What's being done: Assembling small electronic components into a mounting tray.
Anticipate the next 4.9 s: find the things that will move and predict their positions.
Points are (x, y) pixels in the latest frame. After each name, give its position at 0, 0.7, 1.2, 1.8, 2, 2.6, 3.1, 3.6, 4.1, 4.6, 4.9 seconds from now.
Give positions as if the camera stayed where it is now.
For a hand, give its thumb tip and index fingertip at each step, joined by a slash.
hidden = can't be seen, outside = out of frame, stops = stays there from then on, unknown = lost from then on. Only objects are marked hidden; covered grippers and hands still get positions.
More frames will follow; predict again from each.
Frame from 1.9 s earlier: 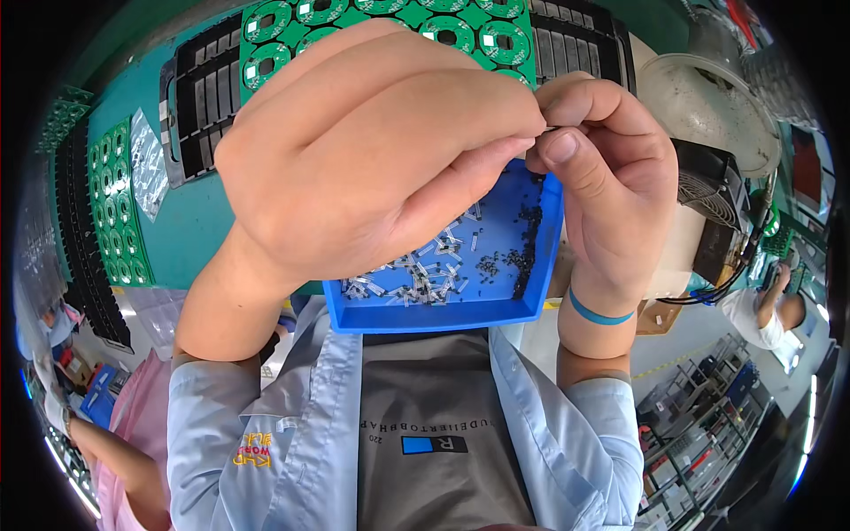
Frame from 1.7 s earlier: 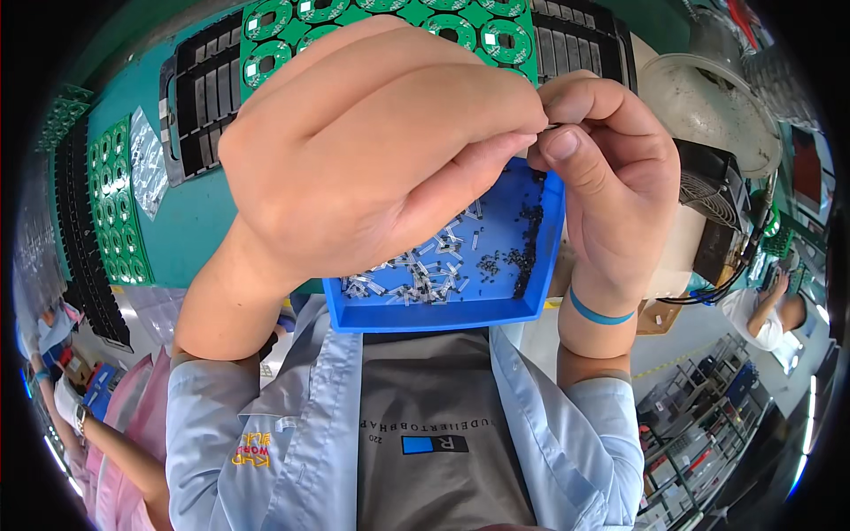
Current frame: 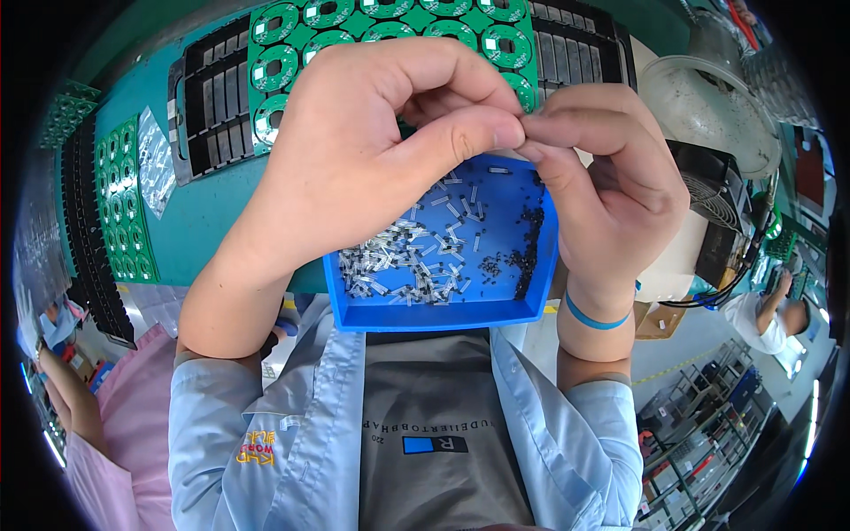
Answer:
small white sleeved component with black end: (523, 121) (511, 132) (455, 69) (380, 5) outside (260, 102) (335, 83) (374, 79) stops
left hand: (486, 139)/(493, 123) (480, 148)/(493, 131) (499, 187)/(517, 177) (361, 25)/(364, 4) (376, 3)/outside (251, 112)/(249, 99) (317, 92)/(319, 77) (354, 86)/(360, 72) unknown
right hand: (527, 151)/(533, 131) (515, 143)/(513, 128) (527, 177)/(528, 169) (492, 199)/(486, 189) (478, 212)/(471, 201) (478, 219)/(470, 203) (480, 228)/(473, 212) (477, 238)/(470, 219) (472, 244)/(466, 221) stops

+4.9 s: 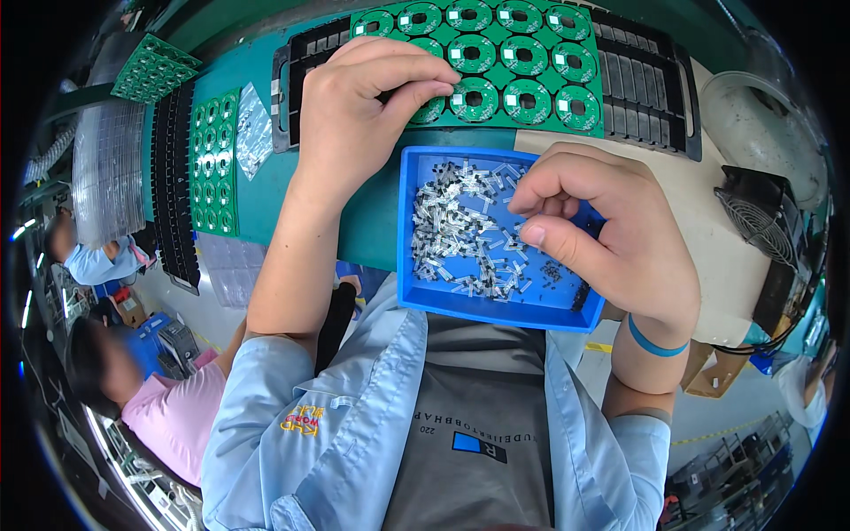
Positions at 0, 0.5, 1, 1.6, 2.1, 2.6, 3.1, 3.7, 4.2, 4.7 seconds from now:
left hand: (435, 88)/(447, 77) (440, 87)/(452, 76) (437, 86)/(447, 75) (431, 98)/(456, 88) (495, 229)/(514, 212) (526, 219)/(527, 213) (537, 231)/(536, 222) (528, 226)/(548, 222) (482, 198)/(514, 180) (453, 226)/(468, 217)
right hand: (535, 234)/(529, 215) (536, 238)/(530, 216) (535, 238)/(530, 217) (542, 232)/(532, 216) (584, 260)/(582, 240) (587, 255)/(589, 250) (590, 248)/(582, 235) (606, 249)/(591, 231) (605, 235)/(592, 225) (603, 239)/(588, 226)

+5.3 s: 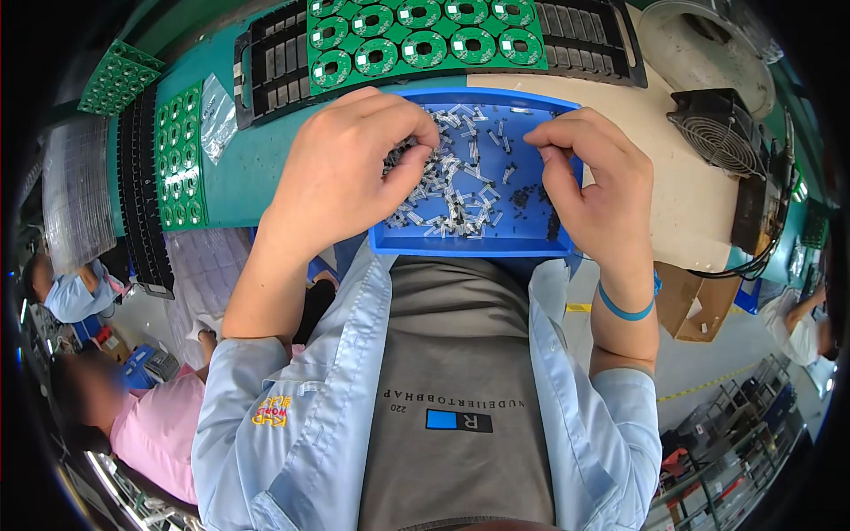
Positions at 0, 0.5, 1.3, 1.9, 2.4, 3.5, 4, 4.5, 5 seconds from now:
small white sleeved component with black end: hidden hidden hidden (534, 24) (526, 5) (553, 22) stops
left hand: (410, 152)/(425, 141) (422, 142)/(440, 130) (439, 134)/(459, 115) (495, 31)/outside (492, 17)/outside (519, 37)/outside unknown
right hand: (557, 160)/(539, 145) (555, 159)/(537, 145) (548, 152)/(535, 136) (573, 73)/(574, 32) (570, 26)/outside (567, 47)/(606, 11) stops

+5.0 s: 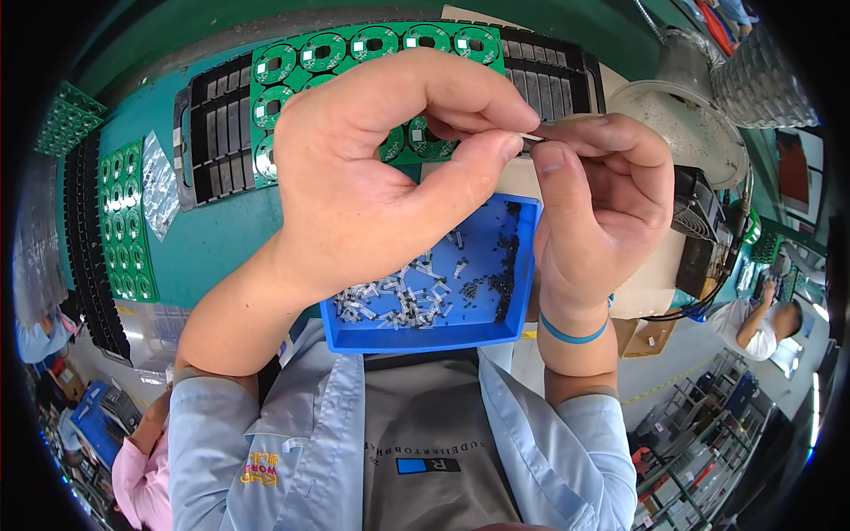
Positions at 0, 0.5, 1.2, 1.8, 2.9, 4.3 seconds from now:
small white sleeved component with black end: (531, 137) (515, 122) (486, 143) (481, 117) (479, 142) (250, 24)
left hand: (495, 154)/(509, 118) (468, 136)/(513, 96) (464, 153)/(475, 130) (456, 129)/(472, 117) (465, 144)/(476, 124) (220, 32)/(223, 12)
right hand: (538, 162)/(589, 125) (520, 147)/(535, 122) (496, 163)/(489, 124) (489, 150)/(496, 101) (492, 162)/(486, 148) (503, 131)/(491, 125)

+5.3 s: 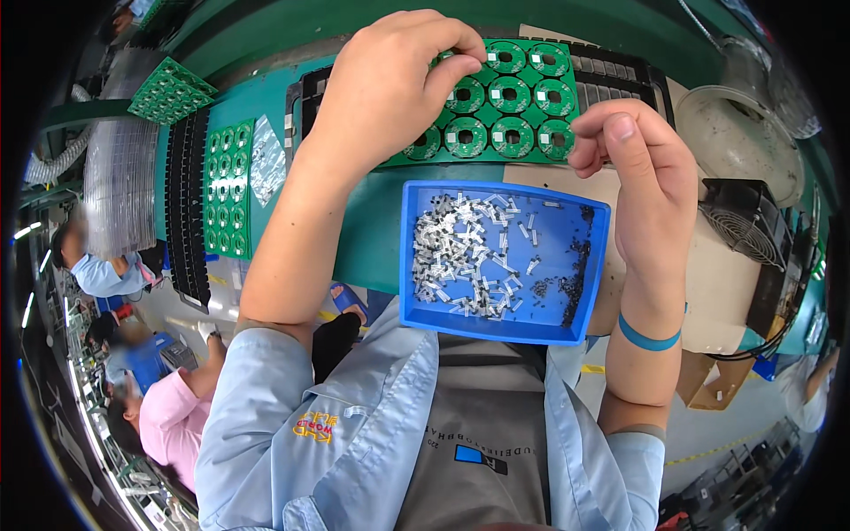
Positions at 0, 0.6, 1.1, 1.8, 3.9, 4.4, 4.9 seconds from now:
small white sleeved component with black end: (483, 62) (419, 59) (348, 63) (403, 126) (495, 122) stops
left hand: (465, 68)/(477, 53) (420, 48)/(428, 38) (331, 71)/(333, 57) (388, 130)/(388, 122) (482, 123)/(484, 116) stops

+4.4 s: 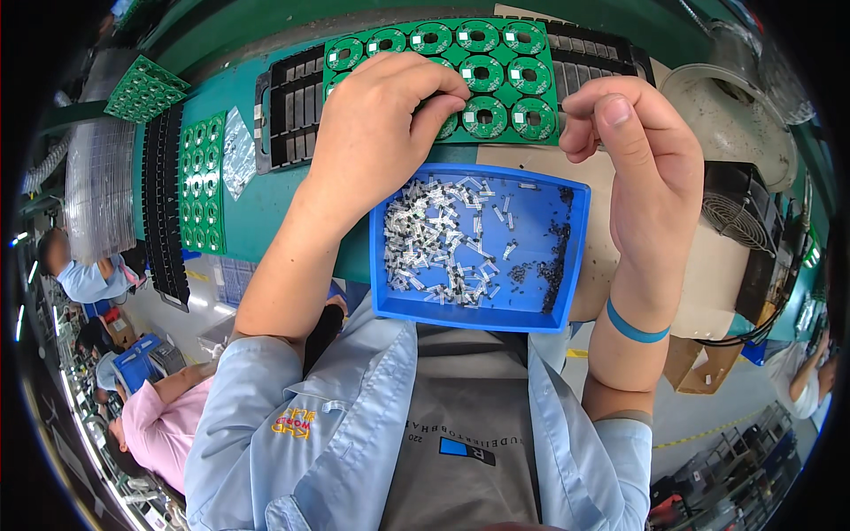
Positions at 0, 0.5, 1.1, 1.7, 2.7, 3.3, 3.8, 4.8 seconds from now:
left hand: (453, 102)/(455, 96) (452, 104)/(458, 96) (441, 114)/(461, 101) (498, 250)/(502, 240) (482, 250)/(488, 240) (474, 259)/(481, 250) (442, 244)/(459, 242) (503, 194)/(521, 156)
right hand: (602, 97)/(564, 99) (601, 101)/(561, 104) (586, 87)/(554, 89) (561, 224)/(567, 228) (550, 222)/(551, 216) (510, 217)/(525, 213) (508, 219)/(516, 212) (550, 225)/(545, 212)

